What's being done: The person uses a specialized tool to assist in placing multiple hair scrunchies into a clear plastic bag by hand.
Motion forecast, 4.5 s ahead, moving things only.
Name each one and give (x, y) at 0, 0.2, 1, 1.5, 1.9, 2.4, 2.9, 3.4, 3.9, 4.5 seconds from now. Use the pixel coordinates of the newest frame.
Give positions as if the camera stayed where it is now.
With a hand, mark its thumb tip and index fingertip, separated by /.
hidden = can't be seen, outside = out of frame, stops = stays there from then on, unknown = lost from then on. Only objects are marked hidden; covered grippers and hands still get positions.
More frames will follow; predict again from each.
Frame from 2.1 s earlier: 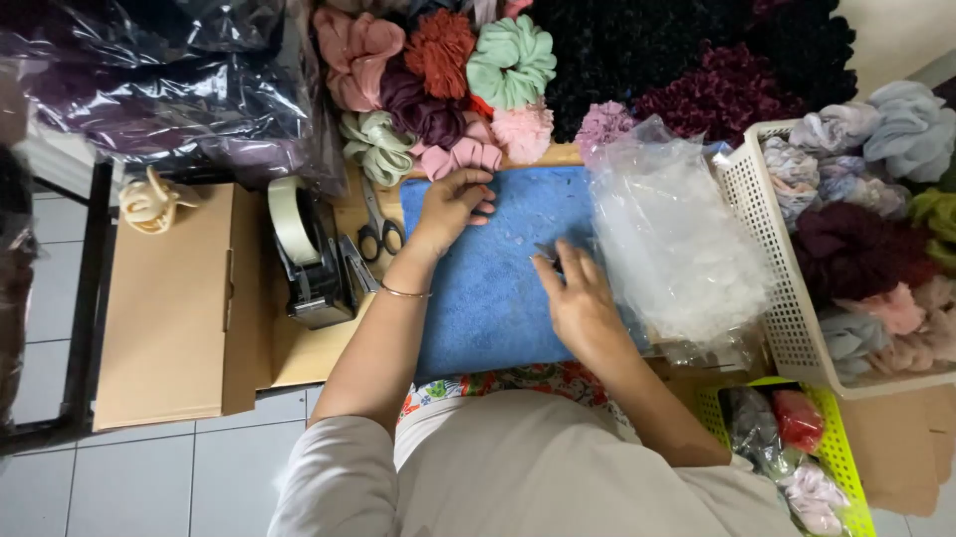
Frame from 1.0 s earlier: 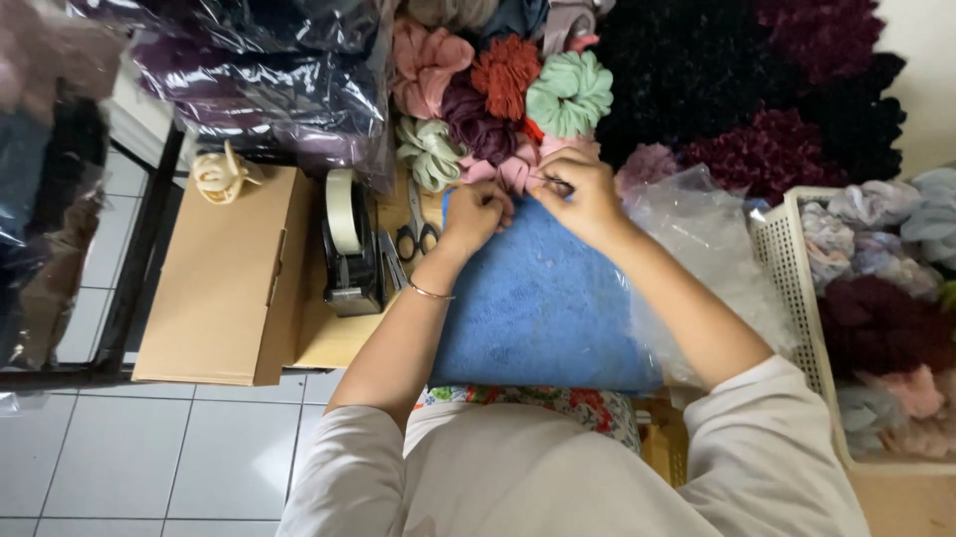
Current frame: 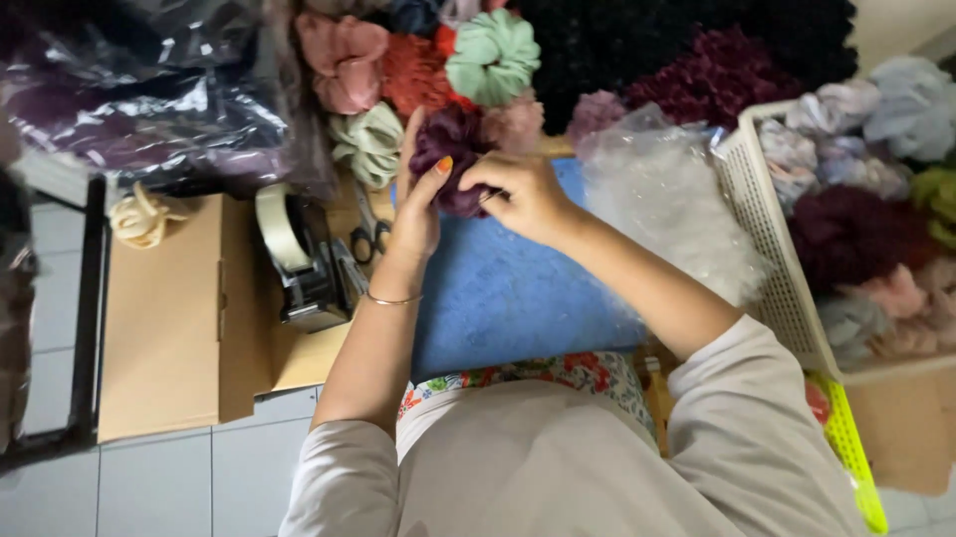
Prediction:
dark purple satin scrunchie: (450, 158) (441, 159) (460, 170) (469, 177) (478, 186) (479, 189) (472, 183) stops
small black thread snips: (496, 194) (499, 191) (511, 178) (518, 170) (507, 179) (493, 190) (488, 198) (498, 183) (508, 183) (509, 195)
left hand: (443, 156)/(413, 110) (435, 161)/(401, 115) (463, 181)/(445, 118) (468, 192)/(455, 117) (484, 195)/(479, 135) (483, 196)/(480, 137) (460, 168)/(478, 137) (472, 188)/(478, 140) (480, 198)/(488, 149) (482, 193)/(484, 145)
right hand: (474, 187)/(457, 186) (515, 223)/(502, 186) (528, 211)/(506, 174) (508, 173)/(492, 158) (492, 198)/(467, 171) (490, 190)/(476, 170) (494, 198)/(477, 188) (506, 184)/(486, 174) (510, 183)/(489, 169) (492, 197)/(482, 172)

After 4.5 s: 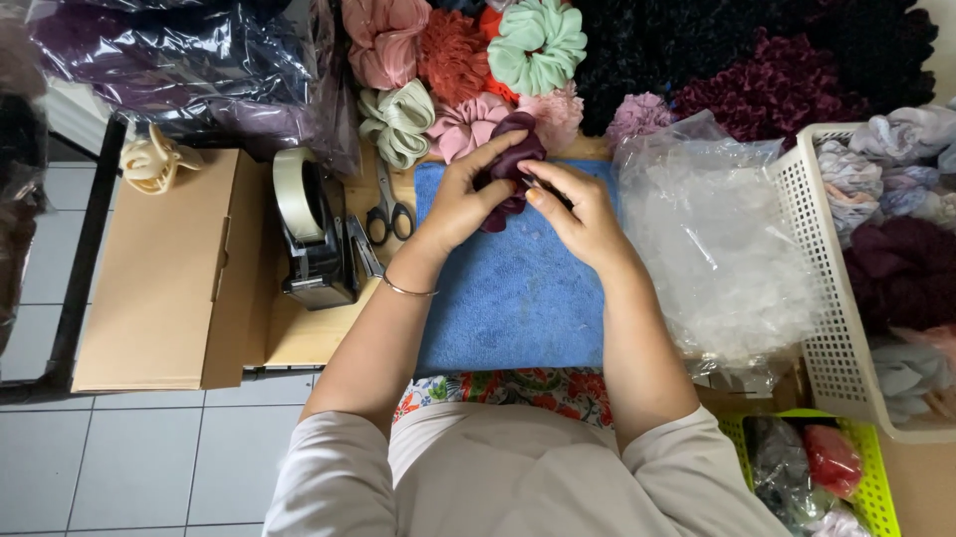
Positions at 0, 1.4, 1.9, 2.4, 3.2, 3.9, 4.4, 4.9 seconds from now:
small black thread snips: (544, 188) (556, 186) (559, 185) (571, 170) (548, 194) (555, 191) (574, 181) (562, 192)
left hand: (515, 185)/(522, 134) (513, 185)/(530, 136) (505, 193)/(520, 134) (497, 196)/(515, 131) (512, 166)/(514, 109) (510, 158)/(519, 117) (515, 185)/(525, 121) (513, 185)/(517, 117)
right hand: (526, 188)/(518, 160) (531, 185)/(527, 160) (535, 180)/(531, 155) (570, 169)/(556, 148) (528, 196)/(516, 178) (538, 190)/(525, 172) (569, 169)/(551, 150) (536, 188)/(526, 171)

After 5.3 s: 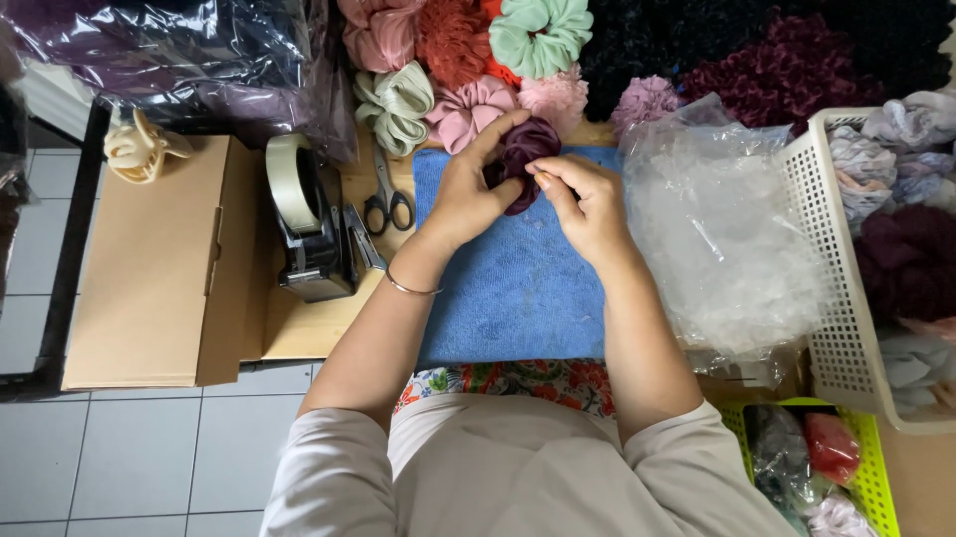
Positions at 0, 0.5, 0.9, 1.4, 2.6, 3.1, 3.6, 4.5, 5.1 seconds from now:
small black thread snips: (560, 183) (579, 176) (577, 177) (564, 175) (550, 181) (560, 180) (552, 184) (578, 166) (554, 181)
left hand: (522, 184)/(530, 111) (505, 175)/(511, 114) (507, 181)/(513, 104) (509, 171)/(519, 106) (526, 183)/(528, 115) (520, 176)/(520, 107) (532, 179)/(525, 112) (523, 180)/(523, 102) (530, 170)/(529, 123)
right hand: (538, 171)/(527, 164) (560, 161)/(550, 148) (557, 165)/(546, 157) (542, 166)/(537, 144) (534, 170)/(531, 152) (541, 171)/(531, 152) (531, 177)/(527, 156) (570, 159)/(553, 143) (535, 168)/(533, 146)

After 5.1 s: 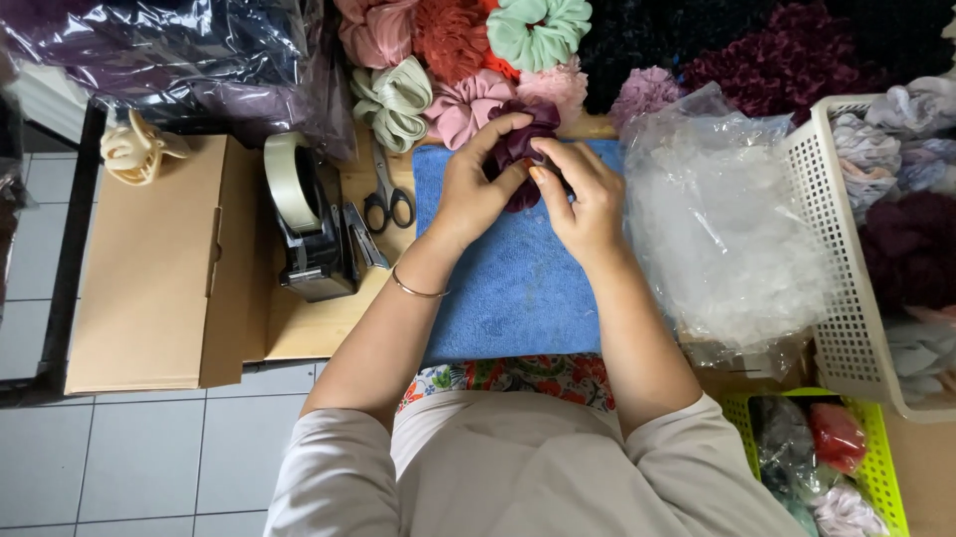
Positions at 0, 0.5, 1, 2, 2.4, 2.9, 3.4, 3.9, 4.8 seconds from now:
small black thread snips: (554, 175) (560, 171) (574, 170) (568, 172) (558, 178) (586, 162) (573, 171) stops
right hand: (535, 162)/(533, 139) (542, 159)/(536, 142) (556, 155)/(545, 147) (544, 162)/(540, 144) (533, 168)/(531, 150) (577, 152)/(556, 133) (552, 159)/(544, 138) (558, 153)/(564, 122) (563, 155)/(552, 136)

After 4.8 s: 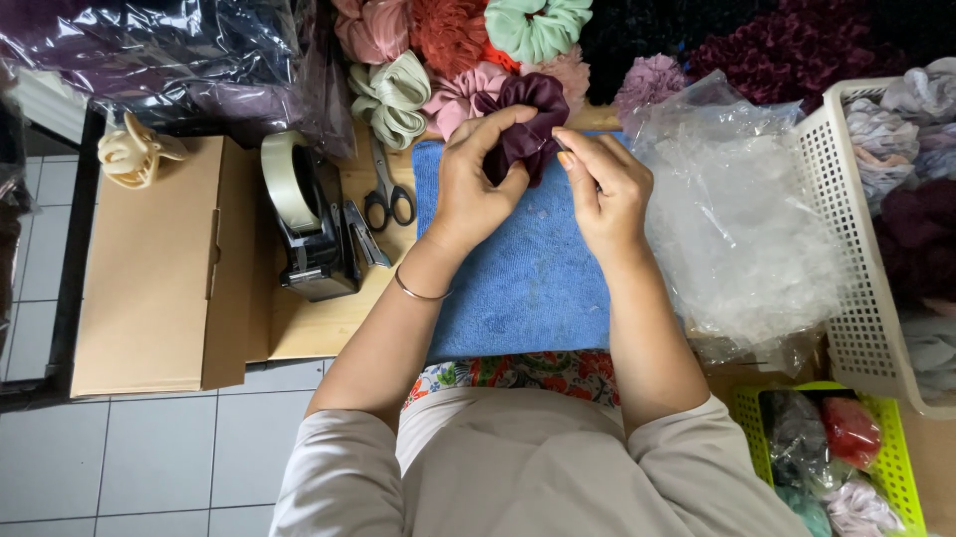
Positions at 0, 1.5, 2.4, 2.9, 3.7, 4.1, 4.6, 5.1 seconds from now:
dark purple satin scrunchie: (529, 125) (537, 152) (534, 127) (526, 130) (524, 120) (523, 124) (533, 137) (528, 133)
small black thread snips: (581, 166) (575, 161) (577, 176) (569, 173) (566, 176) (571, 168) (563, 166) (548, 159)
left hand: (523, 168)/(531, 114) (521, 151)/(525, 98) (518, 172)/(522, 100) (511, 144)/(516, 98) (511, 161)/(510, 88) (514, 162)/(509, 86) (520, 150)/(527, 99) (526, 152)/(524, 102)
right hand: (563, 150)/(552, 130) (573, 167)/(554, 145) (559, 163)/(546, 152) (549, 167)/(547, 142) (549, 167)/(538, 155) (555, 159)/(546, 136) (552, 166)/(534, 153) (540, 166)/(529, 137)

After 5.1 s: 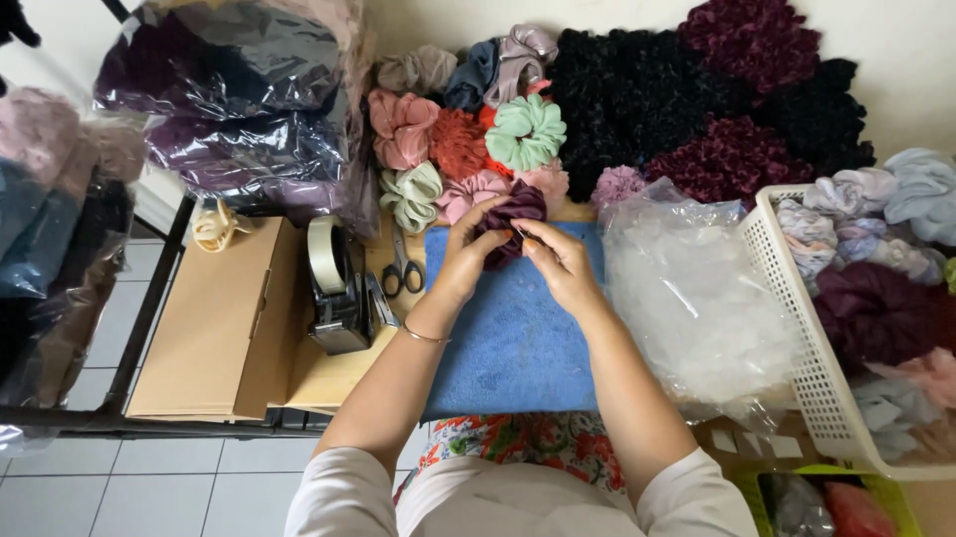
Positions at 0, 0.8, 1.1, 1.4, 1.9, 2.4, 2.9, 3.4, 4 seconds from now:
small black thread snips: (530, 237) (532, 241) (538, 238) (563, 232) (546, 248) (555, 246) (563, 231) (555, 243) (554, 246)
left hand: (513, 232)/(511, 195) (509, 235)/(501, 192) (516, 240)/(509, 195) (513, 240)/(510, 192) (505, 227)/(500, 194) (506, 235)/(501, 194) (502, 235)/(504, 206) (514, 227)/(515, 218) (513, 241)/(524, 211)
right hand: (524, 243)/(515, 221) (527, 242)/(516, 220) (532, 241)/(521, 222) (560, 230)/(544, 210) (528, 245)/(515, 224) (538, 235)/(528, 225) (555, 224)/(539, 206) (541, 242)/(529, 223) (538, 238)/(529, 228)

